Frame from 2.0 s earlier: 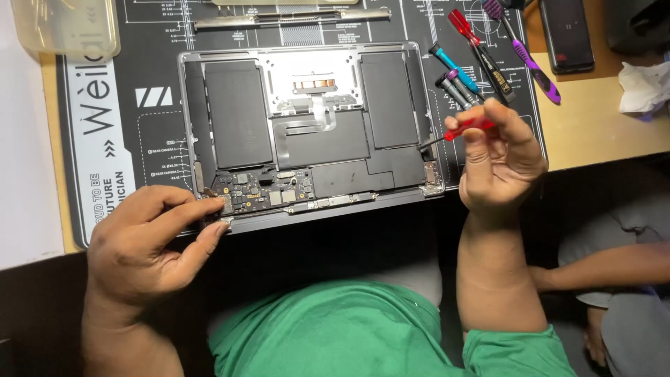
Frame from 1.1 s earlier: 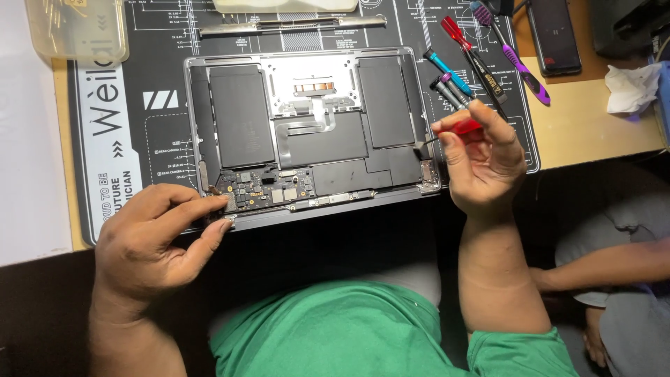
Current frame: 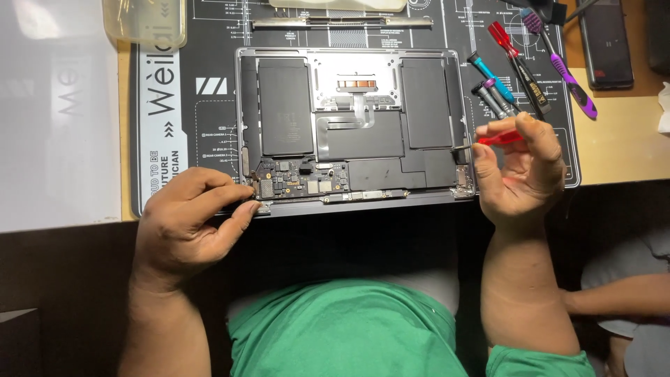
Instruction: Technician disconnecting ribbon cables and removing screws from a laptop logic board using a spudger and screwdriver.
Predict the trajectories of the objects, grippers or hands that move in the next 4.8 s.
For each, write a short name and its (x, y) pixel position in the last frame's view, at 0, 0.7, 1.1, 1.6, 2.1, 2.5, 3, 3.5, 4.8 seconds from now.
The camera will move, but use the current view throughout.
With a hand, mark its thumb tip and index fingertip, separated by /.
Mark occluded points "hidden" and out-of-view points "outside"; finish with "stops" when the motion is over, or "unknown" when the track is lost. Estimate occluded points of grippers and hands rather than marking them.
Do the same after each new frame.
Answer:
red-handled screwdriver: (492, 140) (496, 135) (509, 120) outside outside outside (582, 138) (489, 197) (460, 199)
right hand: (485, 143)/(522, 117) (476, 146)/(531, 115) (491, 128)/(566, 102) outside outside outside (559, 150)/outside (465, 193)/(478, 166) (449, 195)/(449, 175)

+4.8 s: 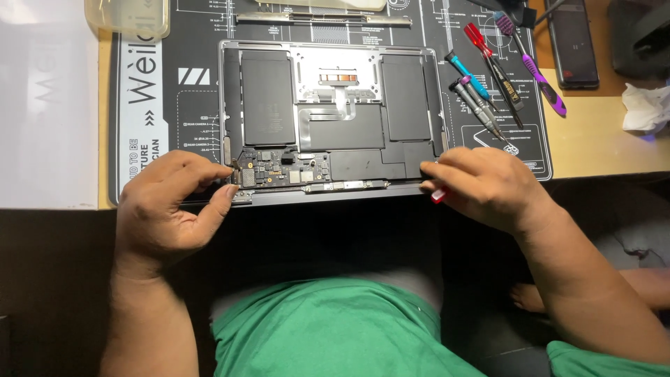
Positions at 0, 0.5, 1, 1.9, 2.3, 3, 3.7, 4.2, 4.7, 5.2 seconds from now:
red-handled screwdriver: (438, 191) (442, 163) (444, 155) (501, 88) (510, 100) (579, 103) (538, 114) (568, 105) (500, 108) (486, 109)
left hand: (230, 183)/(226, 177) (230, 182)/(227, 176) (230, 183)/(225, 175) (178, 158)/(188, 164) (189, 123)/(193, 126) (169, 126)/(177, 132) (186, 123)/(184, 126) (196, 127)/(187, 127) (202, 128)/(193, 128) (205, 127)/(196, 129)
right hand: (427, 187)/(427, 167) (425, 186)/(431, 146) (423, 185)/(434, 148) (501, 97)/(498, 83) (501, 110)/(530, 83) (563, 110)/(581, 93) (510, 126)/(500, 136) (541, 113)/(527, 127) (497, 132)/(499, 114) (500, 112)/(504, 111)

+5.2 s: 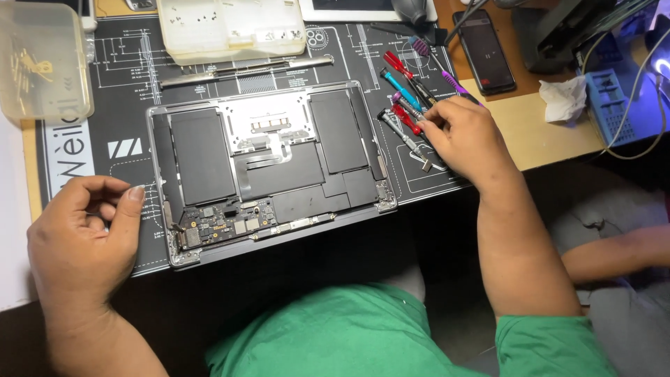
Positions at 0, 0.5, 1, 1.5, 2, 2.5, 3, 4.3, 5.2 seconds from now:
silver screwdriver with purple cap: (416, 114) (470, 143) (422, 172) (414, 193) (418, 186) (414, 186) (417, 183) outside outside
right hand: (425, 125)/(429, 123) (455, 151)/(491, 138) (413, 185)/(455, 150) (401, 204)/(444, 190) (415, 198)/(444, 181) (409, 195)/(443, 180) (402, 197)/(447, 171) outside (194, 4)/outside

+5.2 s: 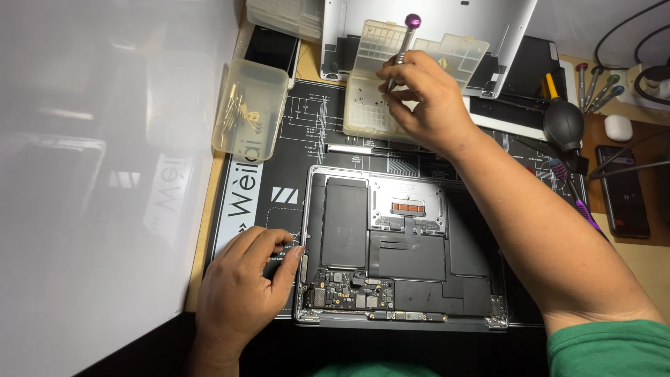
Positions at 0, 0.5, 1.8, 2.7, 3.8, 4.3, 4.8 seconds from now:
silver screwdriver with purple cap: (402, 54) (441, 61) (610, 181) (568, 296) (557, 309) (561, 308) (566, 303)
left hand: (298, 250)/(289, 244) (298, 250)/(288, 245) (296, 246)/(290, 239) (278, 231)/(278, 235) stops
right hand: (387, 93)/(381, 78) (422, 102)/(419, 82) (579, 191)/(619, 181) (536, 293)/(625, 286) (547, 310)/(601, 313) (538, 304)/(612, 309) (536, 301)/(627, 300)

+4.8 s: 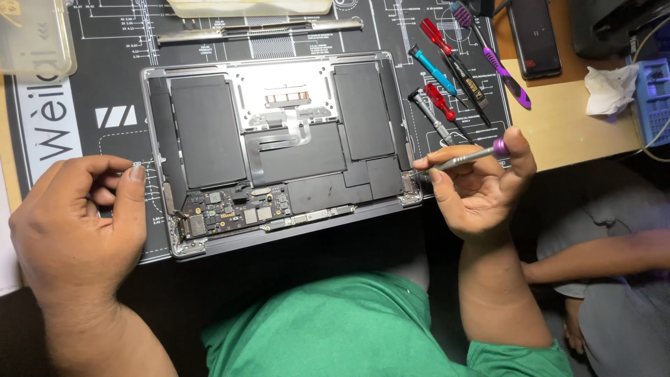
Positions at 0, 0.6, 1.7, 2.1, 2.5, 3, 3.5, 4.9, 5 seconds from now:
silver screwdriver with purple cap: (461, 160) outside outside outside outside (463, 146) (462, 151) (448, 163) (452, 160)
right hand: (439, 170)/(511, 134) outside outside outside outside (444, 157)/(515, 114) (443, 162)/(516, 122) (445, 170)/(481, 151) (448, 168)/(485, 141)

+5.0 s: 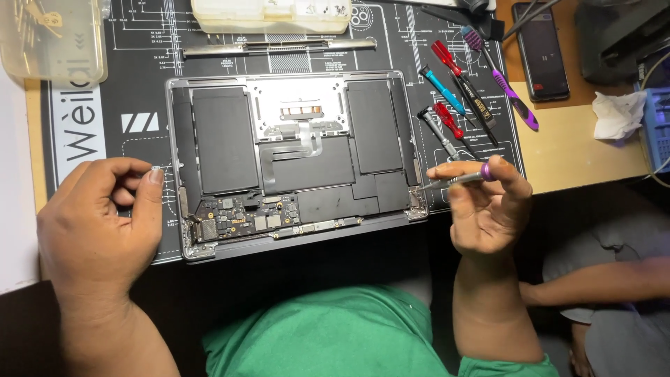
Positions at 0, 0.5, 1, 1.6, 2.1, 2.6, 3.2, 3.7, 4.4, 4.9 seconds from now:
silver screwdriver with purple cap: (460, 179) (463, 178) (463, 179) (474, 177) (482, 156) outside outside outside (449, 232) (434, 236)
right hand: (455, 187)/(492, 163) (448, 196)/(501, 162) (446, 196)/(507, 162) (446, 186)/(529, 158) (452, 169)/(554, 141) outside outside (434, 4)/outside (436, 211)/(436, 192) (424, 209)/(416, 190)

